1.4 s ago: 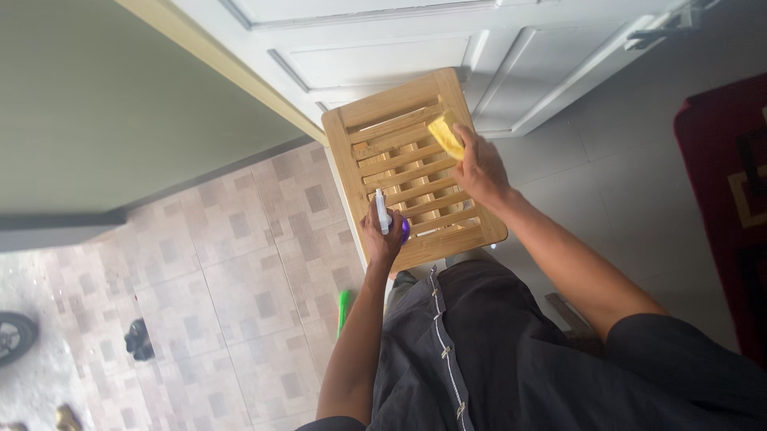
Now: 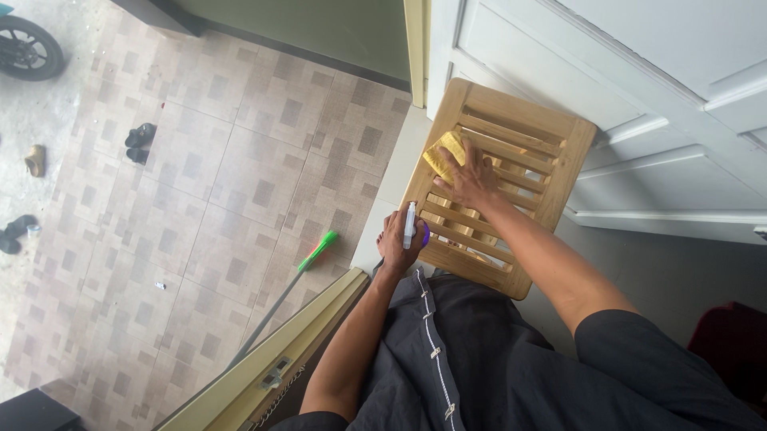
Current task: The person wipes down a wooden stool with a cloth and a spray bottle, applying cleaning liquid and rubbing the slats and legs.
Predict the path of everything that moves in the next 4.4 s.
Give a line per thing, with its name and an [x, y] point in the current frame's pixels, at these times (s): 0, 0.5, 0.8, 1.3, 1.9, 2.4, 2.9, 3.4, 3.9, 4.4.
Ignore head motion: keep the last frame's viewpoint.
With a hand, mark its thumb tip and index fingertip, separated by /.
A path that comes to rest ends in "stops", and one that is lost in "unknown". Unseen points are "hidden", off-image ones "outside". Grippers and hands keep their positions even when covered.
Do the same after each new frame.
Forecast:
yellow cloth: [446, 153] [438, 179] [496, 155] [444, 126] [513, 218] [514, 118] [436, 214] [547, 184] [456, 135] [475, 212]
left hand: [421, 224]/[412, 201] [426, 228]/[419, 205] [428, 227]/[417, 202] [427, 226]/[415, 203] [425, 226]/[416, 203] [425, 225]/[415, 202] [423, 224]/[414, 199] [431, 228]/[422, 203] [433, 233]/[429, 207] [428, 227]/[418, 203]
right hand: [437, 181]/[442, 146] [445, 200]/[442, 177] [495, 173]/[498, 149] [438, 139]/[446, 122] [522, 229]/[512, 219] [511, 140]/[514, 131] [441, 238]/[441, 225] [552, 204]/[555, 197] [452, 149]/[458, 142] [479, 231]/[480, 221]

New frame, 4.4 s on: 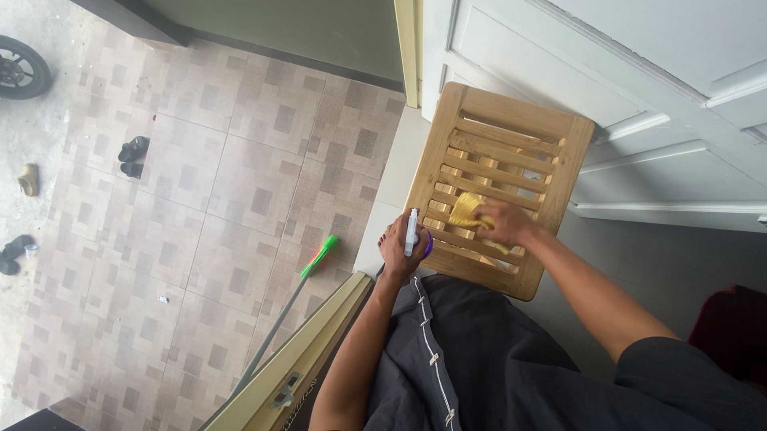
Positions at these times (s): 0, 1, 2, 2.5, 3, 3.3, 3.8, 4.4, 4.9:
yellow cloth: [470, 213] [473, 133] [442, 176] [511, 181] [508, 108] [438, 165] [454, 236] [539, 169] [491, 140]
right hand: [475, 233]/[476, 222] [478, 151]/[476, 138] [451, 193]/[447, 186] [526, 193]/[522, 190] [503, 130]/[506, 120] [445, 181]/[442, 172] [465, 254]/[459, 243] [542, 182]/[547, 174] [485, 162]/[490, 152]

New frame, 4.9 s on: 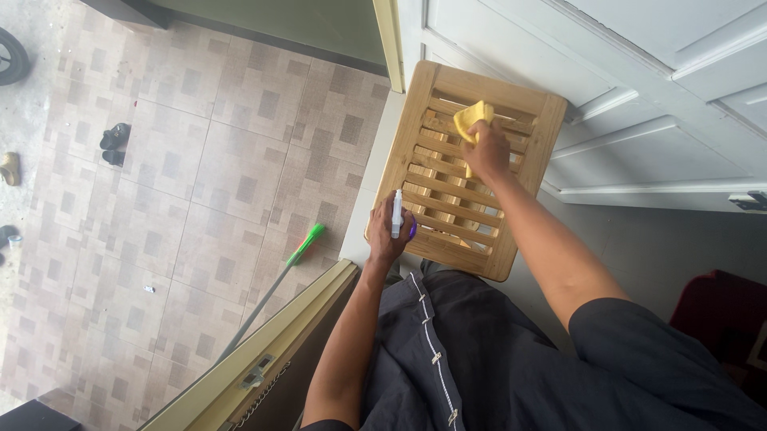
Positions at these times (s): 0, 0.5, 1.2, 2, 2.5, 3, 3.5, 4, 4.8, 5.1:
purple spray bottle with white nozzle: [401, 221] [407, 222] [407, 224] [402, 212] [412, 247] [409, 229] [409, 256] stops
yellow cloth: [473, 121] [451, 205] [458, 243] [515, 240] [452, 195] [434, 176] [395, 110] [416, 110] [395, 127] [397, 180]
left hand: [408, 213]/[395, 191] [414, 217]/[405, 193] [415, 221]/[407, 196] [408, 206]/[395, 186] [424, 234]/[426, 209] [413, 221]/[407, 198] [413, 245]/[406, 226] [408, 242]/[400, 224] [408, 240]/[403, 222] [412, 244]/[404, 223]
right hand: [467, 143]/[472, 132] [458, 225]/[458, 214] [467, 264]/[469, 252] [511, 257]/[517, 247] [457, 193]/[440, 194] [438, 169]/[424, 169] [399, 130]/[399, 119] [428, 131]/[425, 121] [403, 146]/[402, 135] [414, 192]/[412, 187]

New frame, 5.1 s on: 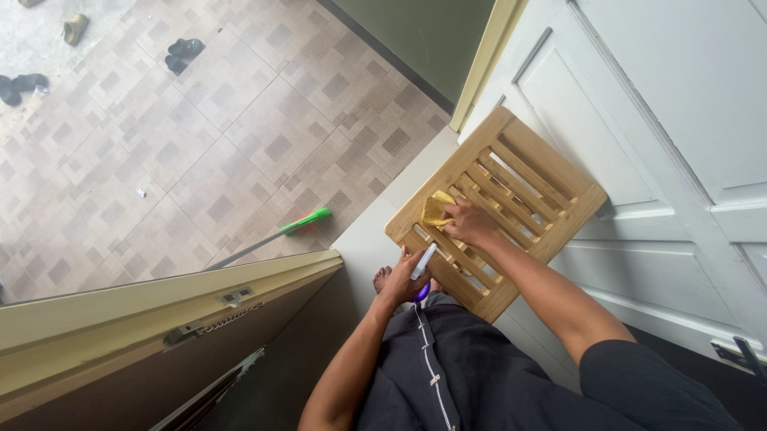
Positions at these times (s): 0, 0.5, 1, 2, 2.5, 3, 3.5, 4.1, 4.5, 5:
yellow cloth: [437, 208] [483, 167] [466, 252] [466, 252] [553, 188] [471, 238] [540, 221] [518, 215] stops
left hand: [429, 271]/[430, 249] [432, 273]/[435, 252] [433, 272]/[435, 251] [433, 275]/[437, 254] [436, 278]/[442, 256] [437, 281]/[443, 256] [435, 279]/[439, 255] [431, 271]/[438, 251] [442, 263]/[448, 242] [436, 264]/[444, 245]
right hand: [448, 226]/[449, 220] [478, 186]/[483, 179] [480, 262]/[480, 258] [477, 267]/[479, 263] [542, 201]/[550, 196] [478, 255]/[475, 247] [541, 243]/[544, 235] [510, 238]/[505, 185] outside/[618, 323] [643, 307]/[672, 255]

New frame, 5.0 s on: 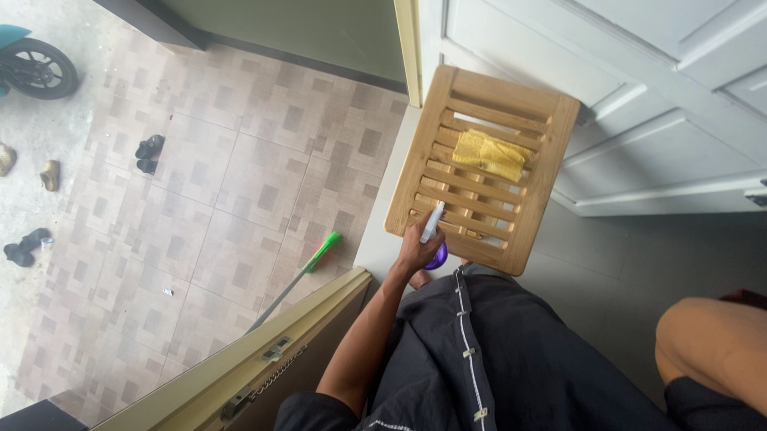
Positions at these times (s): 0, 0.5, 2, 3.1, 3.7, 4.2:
purple spray bottle with white nozzle: [434, 241] [431, 237] [418, 236] [398, 258] [397, 252] [404, 244]
yellow cloth: [491, 156] [491, 156] [532, 125] [419, 125] [443, 117] [444, 146]
left hand: [441, 232]/[441, 212] [439, 228]/[437, 207] [421, 225]/[417, 209] [399, 244]/[390, 230] [397, 238]/[388, 223] [404, 228]/[392, 209]
right hand: [628, 183]/[634, 125] [588, 144]/[604, 121] [531, 154]/[533, 129] [423, 157]/[421, 131] [447, 148]/[445, 125] [460, 169]/[453, 157]

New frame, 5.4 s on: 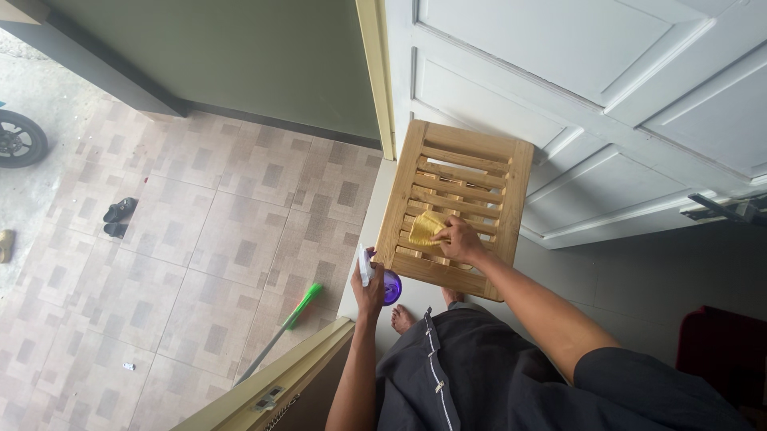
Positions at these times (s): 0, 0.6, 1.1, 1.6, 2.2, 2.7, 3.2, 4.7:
purple spray bottle with white nozzle: [380, 280] [373, 285] [390, 268] [387, 258] [396, 255] [409, 253] [396, 236] [401, 219]
yellow cloth: [428, 229] [423, 258] [470, 215] [526, 194] [465, 225] [470, 232] [458, 215] [448, 194]
left hand: [379, 265]/[373, 250] [374, 270]/[370, 254] [395, 255]/[393, 237] [392, 246]/[390, 229] [405, 241]/[402, 224] [422, 252]/[417, 225] [407, 235]/[397, 206] [417, 227]/[402, 207]
right hand: [441, 243]/[433, 238] [444, 263]/[432, 262] [458, 245]/[462, 225] [513, 216]/[524, 192] [458, 257]/[455, 237] [453, 261]/[472, 239] [432, 251]/[448, 229] [425, 245]/[446, 209]

